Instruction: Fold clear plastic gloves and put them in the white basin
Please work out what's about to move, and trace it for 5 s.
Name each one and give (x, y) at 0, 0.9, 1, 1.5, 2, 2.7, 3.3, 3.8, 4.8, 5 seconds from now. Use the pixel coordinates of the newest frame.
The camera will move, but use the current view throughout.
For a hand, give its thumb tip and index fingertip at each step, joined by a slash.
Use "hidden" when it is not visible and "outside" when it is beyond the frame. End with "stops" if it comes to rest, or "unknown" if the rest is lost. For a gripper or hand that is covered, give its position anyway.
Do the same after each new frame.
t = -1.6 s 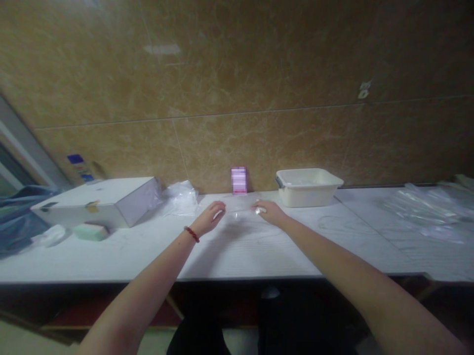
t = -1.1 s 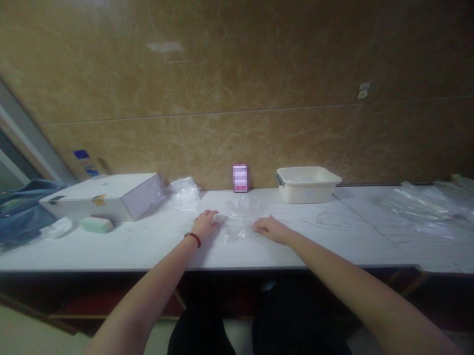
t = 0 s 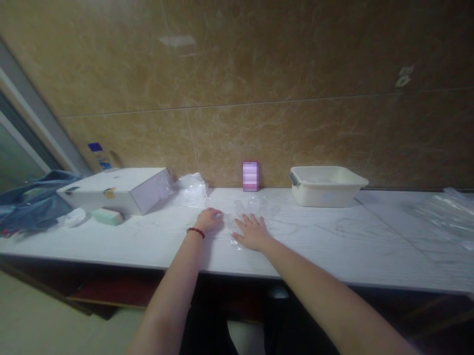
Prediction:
left hand: (219, 219)/(221, 214) (229, 209)/(221, 200) (228, 209)/(221, 200) (232, 216)/(226, 204) (234, 220)/(231, 202) (232, 222)/(230, 208) (232, 225)/(233, 216) (232, 224)/(232, 219) (234, 225)/(236, 218) (233, 226)/(236, 218)
right hand: (234, 234)/(237, 221) (236, 233)/(240, 220) (236, 233)/(240, 219) (243, 218)/(245, 209) (235, 210)/(232, 201) (236, 211)/(232, 199) (245, 216)/(241, 217) (251, 219)/(246, 221) (250, 219)/(248, 217) (250, 224)/(249, 219)

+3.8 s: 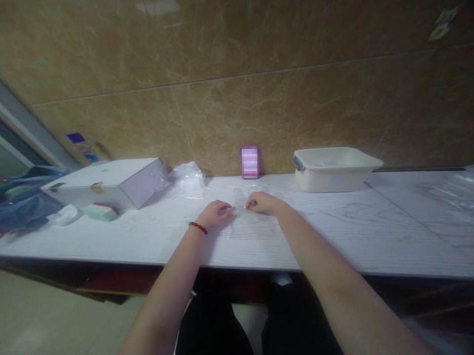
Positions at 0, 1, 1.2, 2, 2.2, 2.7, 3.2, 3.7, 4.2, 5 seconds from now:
clear plastic glove: (248, 216) (250, 215) (249, 215) (260, 210) (264, 207) (263, 206) (263, 207) stops
left hand: (232, 214)/(232, 209) (234, 214)/(236, 208) (233, 216)/(236, 207) (256, 215)/(261, 208) (273, 220)/(275, 205) (276, 210)/(273, 199) (266, 190)/(266, 196) (256, 199)/(258, 200) (255, 199)/(257, 197) (271, 211)/(270, 202)
right hand: (252, 208)/(247, 210) (251, 208)/(249, 206) (251, 213)/(249, 208) (278, 195)/(280, 194) (281, 192)/(281, 193) (278, 197)/(279, 185) (270, 202)/(269, 188) (269, 204)/(269, 201) (272, 201)/(269, 197) (271, 205)/(268, 197)

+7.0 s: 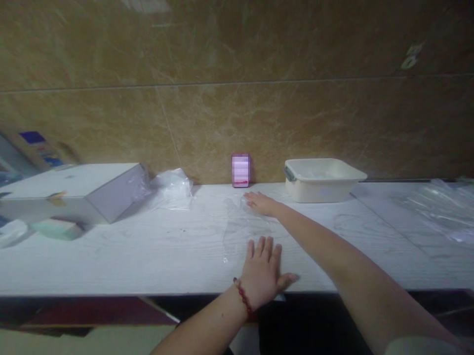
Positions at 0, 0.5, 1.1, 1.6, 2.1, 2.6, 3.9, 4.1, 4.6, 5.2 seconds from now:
clear plastic glove: (249, 225) (248, 224) (247, 225) (245, 227) (245, 227) (244, 226) (243, 224) (244, 225) (248, 236) (250, 235)
right hand: (248, 203)/(244, 196) (239, 198)/(240, 190) (244, 203)/(242, 195) (225, 206)/(226, 197) (220, 208)/(224, 197) (234, 191)/(237, 180) (258, 175)/(248, 168) (263, 183)/(253, 175) (278, 260)/(271, 255) (270, 243)/(267, 243)

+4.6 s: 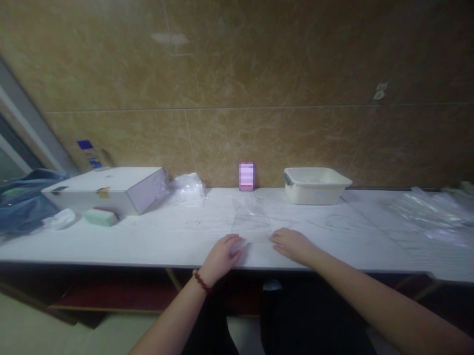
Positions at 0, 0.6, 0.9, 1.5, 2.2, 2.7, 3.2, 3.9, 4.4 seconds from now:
clear plastic glove: (253, 225) (254, 225) (254, 222) (254, 223) (254, 255) (252, 235) (251, 232) (250, 223) (250, 221)
left hand: (241, 252)/(245, 240) (244, 245)/(245, 231) (241, 235)/(244, 234) (239, 228)/(242, 225) (238, 273)/(249, 259) (242, 231)/(241, 234) (237, 222)/(236, 226) (236, 218)/(235, 217) (239, 222)/(236, 213)
right hand: (276, 245)/(271, 242) (269, 231)/(267, 232) (273, 232)/(268, 231) (262, 244)/(257, 216) (270, 257)/(256, 255) (267, 233)/(265, 236) (265, 222)/(266, 223) (260, 215)/(262, 216) (258, 215)/(260, 218)

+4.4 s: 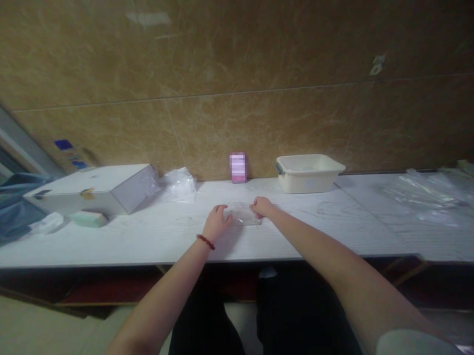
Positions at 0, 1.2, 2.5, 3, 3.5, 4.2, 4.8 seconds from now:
clear plastic glove: (241, 214) (241, 216) (243, 214) (242, 214) (240, 214) (244, 216) (242, 196)
left hand: (229, 215)/(226, 207) (229, 221)/(226, 215) (228, 212)/(225, 205) (227, 210)/(223, 202) (240, 231)/(237, 218) (243, 233)/(246, 218) (231, 188)/(237, 189)
right hand: (249, 207)/(252, 210) (255, 216)/(257, 219) (255, 207)/(254, 201) (255, 200)/(255, 194) (238, 224)/(236, 214) (255, 226)/(255, 227) (255, 184)/(249, 190)

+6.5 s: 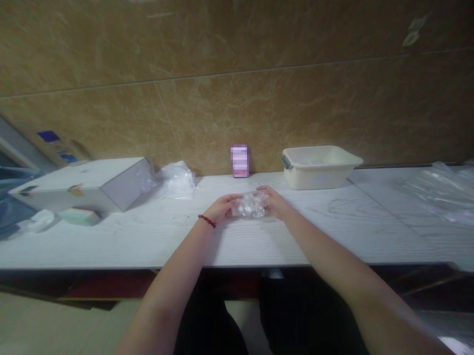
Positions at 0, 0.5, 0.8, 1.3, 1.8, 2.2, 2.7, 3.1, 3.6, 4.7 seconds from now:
clear plastic glove: (250, 204) (246, 195) (247, 196) (249, 201) (250, 200) (248, 201) (251, 207) (248, 209) stops
left hand: (239, 203)/(242, 197) (237, 200)/(234, 186) (237, 199)/(238, 191) (242, 211)/(244, 195) (240, 207)/(242, 194) (238, 204)/(238, 192) (242, 209)/(242, 197) (240, 211)/(245, 201) (234, 215)/(241, 201) (240, 195)/(243, 196)
right hand: (260, 197)/(258, 191) (255, 200)/(259, 194) (258, 197)/(263, 192) (255, 201)/(254, 200) (257, 199)/(261, 190) (262, 196)/(259, 195) (263, 191)/(258, 187) (245, 211)/(244, 202) (249, 212)/(251, 201) (253, 198)/(254, 201)

